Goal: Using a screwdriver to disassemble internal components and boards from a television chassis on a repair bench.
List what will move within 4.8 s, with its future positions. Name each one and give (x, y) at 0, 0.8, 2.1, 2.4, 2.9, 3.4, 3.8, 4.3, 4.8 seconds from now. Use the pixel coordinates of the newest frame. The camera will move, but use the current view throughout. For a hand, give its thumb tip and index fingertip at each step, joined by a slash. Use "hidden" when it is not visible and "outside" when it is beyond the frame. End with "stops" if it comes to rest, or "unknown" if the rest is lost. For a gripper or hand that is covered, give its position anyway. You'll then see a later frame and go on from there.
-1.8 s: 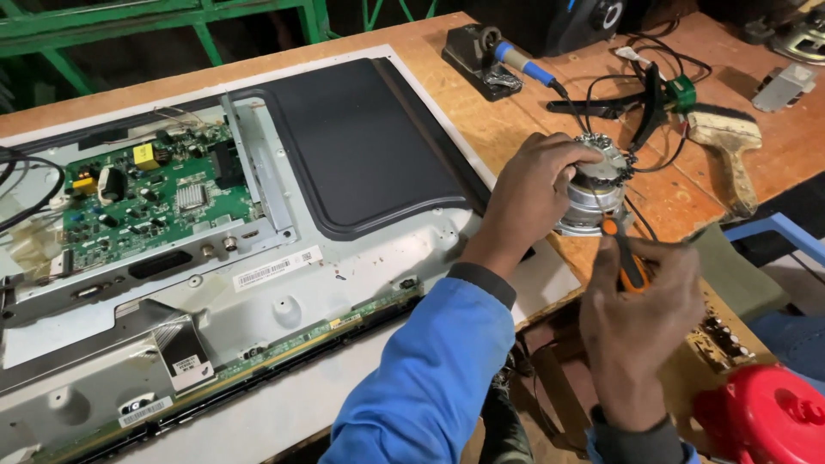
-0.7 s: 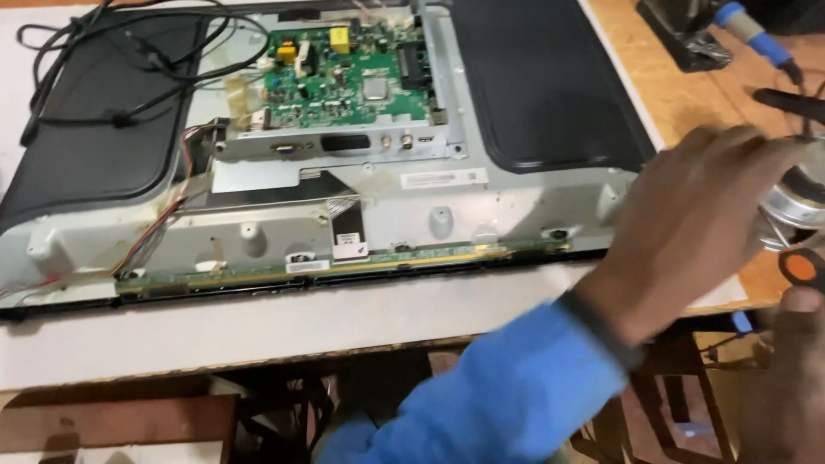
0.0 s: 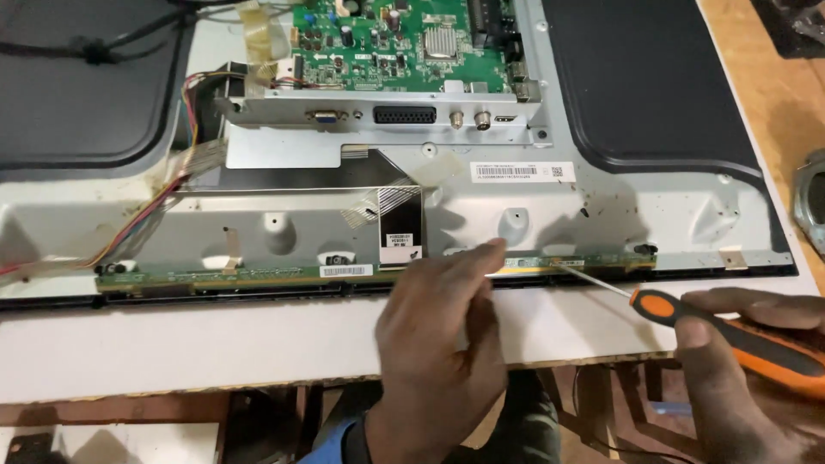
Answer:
orange and black screwdriver: (715, 333) (733, 321) outside outside outside outside (499, 426) (395, 445) (434, 437)
left hand: (473, 292)/(498, 249) (487, 282)/(494, 247) (723, 295)/(787, 278) (730, 292)/(812, 285) outside outside outside/(480, 373) (373, 419)/(389, 367) (426, 417)/(450, 355)
right hand: (683, 306)/(749, 311) (685, 304)/(760, 286) outside outside outside (789, 391)/(786, 371) (490, 427)/(524, 411) (369, 453)/(424, 407) (414, 437)/(460, 410)

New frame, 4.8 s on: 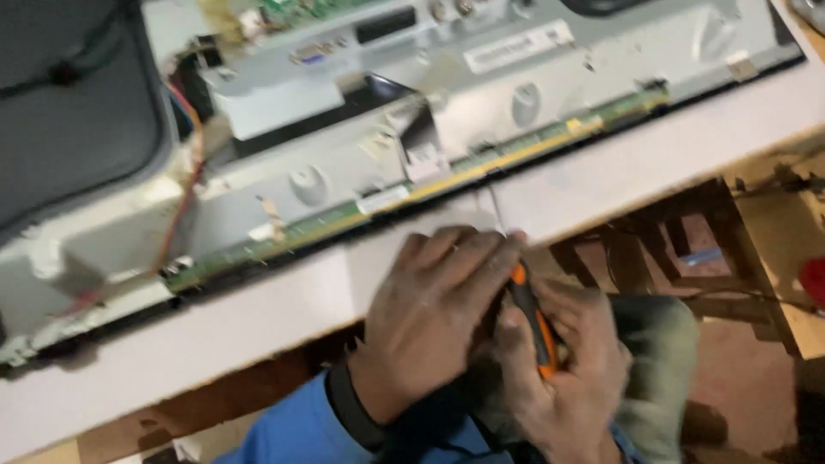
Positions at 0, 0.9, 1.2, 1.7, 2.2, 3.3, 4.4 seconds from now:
orange and black screwdriver: (528, 307) (449, 344) (441, 337) (434, 321) (449, 326) (449, 323) (456, 323)
left hand: (518, 292)/(520, 235) (424, 344)/(428, 301) (411, 350)/(417, 295) (420, 318)/(421, 282) (417, 309)/(417, 271) (389, 330)/(406, 269) (402, 328)/(405, 267)
right hand: (513, 311)/(542, 280) (431, 357)/(460, 310) (422, 352)/(453, 304) (455, 331)/(449, 306) (438, 321)/(463, 297) (458, 317)/(485, 314) (434, 321)/(497, 304)

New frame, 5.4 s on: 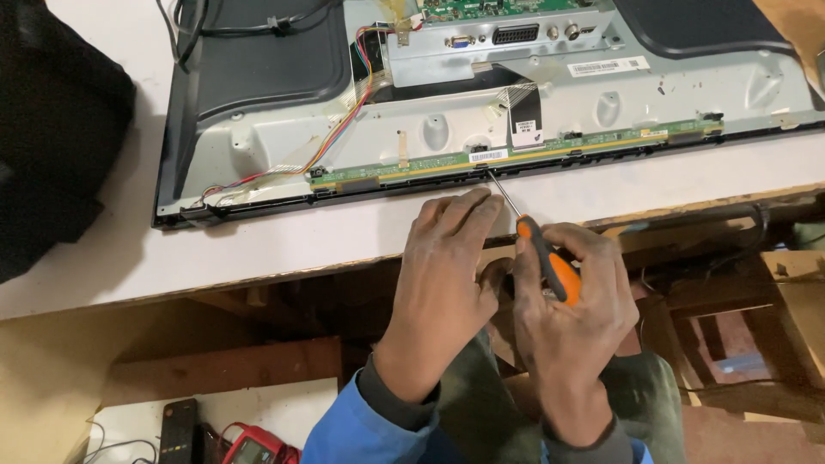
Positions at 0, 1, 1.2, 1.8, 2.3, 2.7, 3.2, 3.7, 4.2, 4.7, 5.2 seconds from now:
orange and black screwdriver: (541, 251) (618, 266) (708, 253) outside outside (794, 183) (563, 177) (596, 145) (604, 140) (407, 291) (386, 293)
left hand: (480, 266)/(498, 200) (555, 157)/(564, 167) (639, 123)/(634, 144) outside outside (809, 57)/(761, 30) (277, 211)/(158, 200) (261, 203)/(173, 191) (253, 204)/(190, 197) (338, 234)/(339, 232) (340, 239)/(348, 224)
right hand: (529, 236)/(551, 234) (599, 249)/(632, 255) (694, 237)/(721, 245) outside outside (772, 151)/(781, 147) (558, 171)/(572, 171) (591, 154)/(608, 158) (594, 150)/(617, 147) (393, 291)/(428, 270) (374, 292)/(397, 281)

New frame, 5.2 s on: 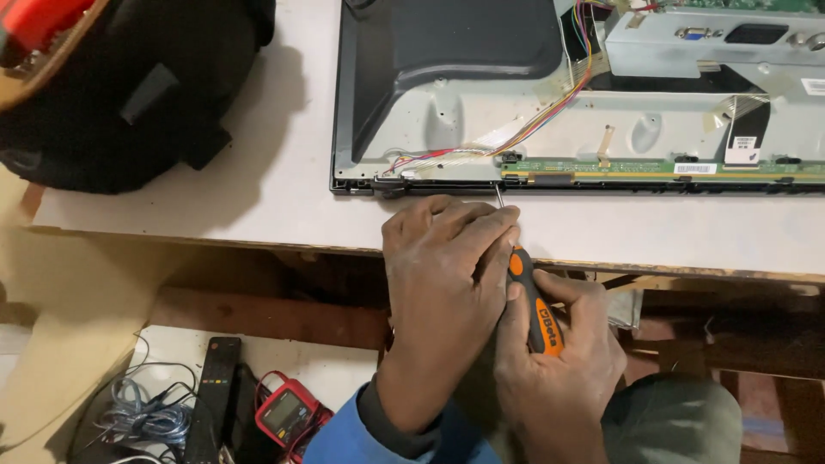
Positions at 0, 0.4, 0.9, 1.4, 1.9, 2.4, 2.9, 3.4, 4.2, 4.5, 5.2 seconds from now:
orange and black screwdriver: (531, 294) (531, 292) (525, 292) (537, 297) (532, 303) (543, 293) (546, 288) (550, 297) (537, 305) (545, 300) (629, 303)
left hand: (508, 230)/(515, 214) (507, 233)/(517, 216) (494, 257)/(517, 215) (475, 255)/(505, 206) (481, 255)/(486, 192) (481, 258)/(482, 188) (480, 255)/(478, 183) (479, 252)/(478, 183) (475, 246)/(475, 181) (480, 242)/(476, 179) (582, 184)/(580, 178)
right hand: (520, 292)/(544, 283) (522, 289)/(540, 283) (516, 279)/(525, 285) (525, 284)/(570, 277) (520, 290)/(563, 262) (539, 279)/(589, 277) (544, 272)/(595, 271) (522, 273)/(604, 274) (525, 270)/(569, 275) (532, 269)/(565, 280) (613, 258)/(619, 267)

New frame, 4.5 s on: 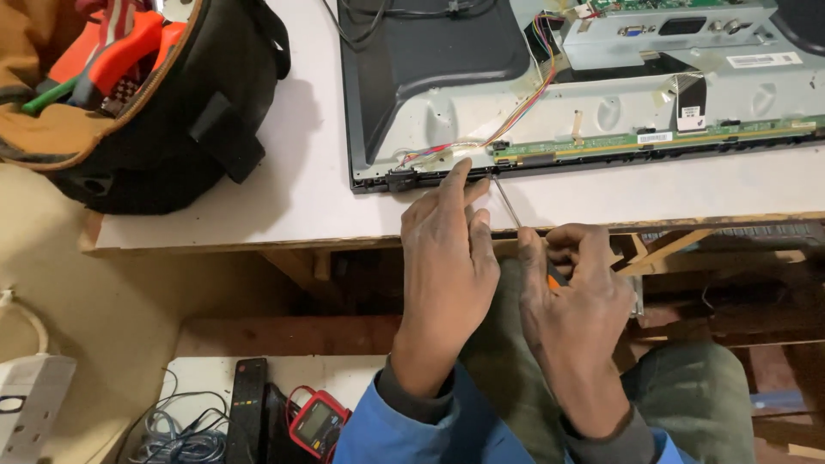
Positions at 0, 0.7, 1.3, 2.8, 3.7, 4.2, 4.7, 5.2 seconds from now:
orange and black screwdriver: (541, 262) (612, 254) outside hidden (399, 245) (401, 268) (411, 274) (408, 282)
left hand: (479, 216)/(468, 164) (555, 154)/(553, 152) outside (756, 120)/(747, 124) (382, 210)/(384, 210) (386, 209)/(386, 217) (392, 213)/(385, 212) (391, 208)/(385, 205)
right hand: (526, 236)/(556, 243) (592, 217)/(599, 226) outside unknown

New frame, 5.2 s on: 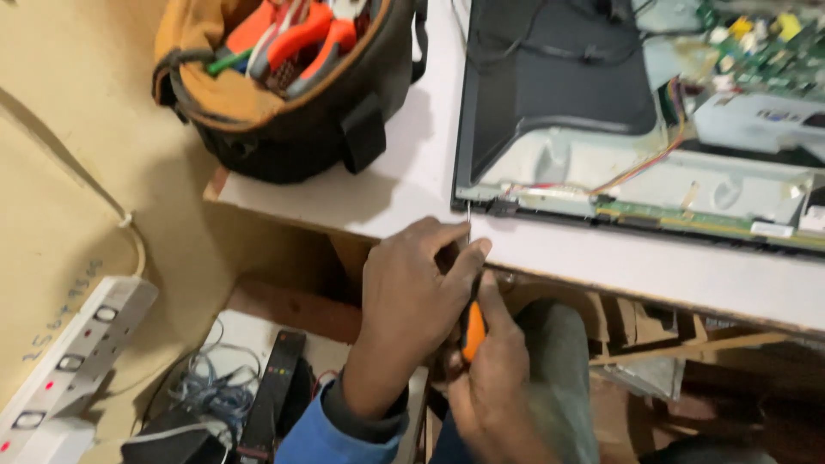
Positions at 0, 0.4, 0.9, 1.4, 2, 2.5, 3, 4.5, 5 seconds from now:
left hand: (483, 244)/(471, 236) (476, 225)/(473, 228) (477, 220)/(468, 225) (478, 220)/(466, 230) (472, 222)/(471, 228) (475, 220)/(469, 230) (473, 219)/(470, 229) (479, 220)/(476, 231) (484, 200)/(475, 223)
right hand: (487, 272)/(459, 276) (484, 272)/(464, 274) (472, 264)/(462, 264) (476, 263)/(464, 262) (478, 271)/(470, 285) (474, 266)/(471, 276) (492, 266)/(473, 284) (487, 275)/(475, 287) (489, 287)/(476, 299)

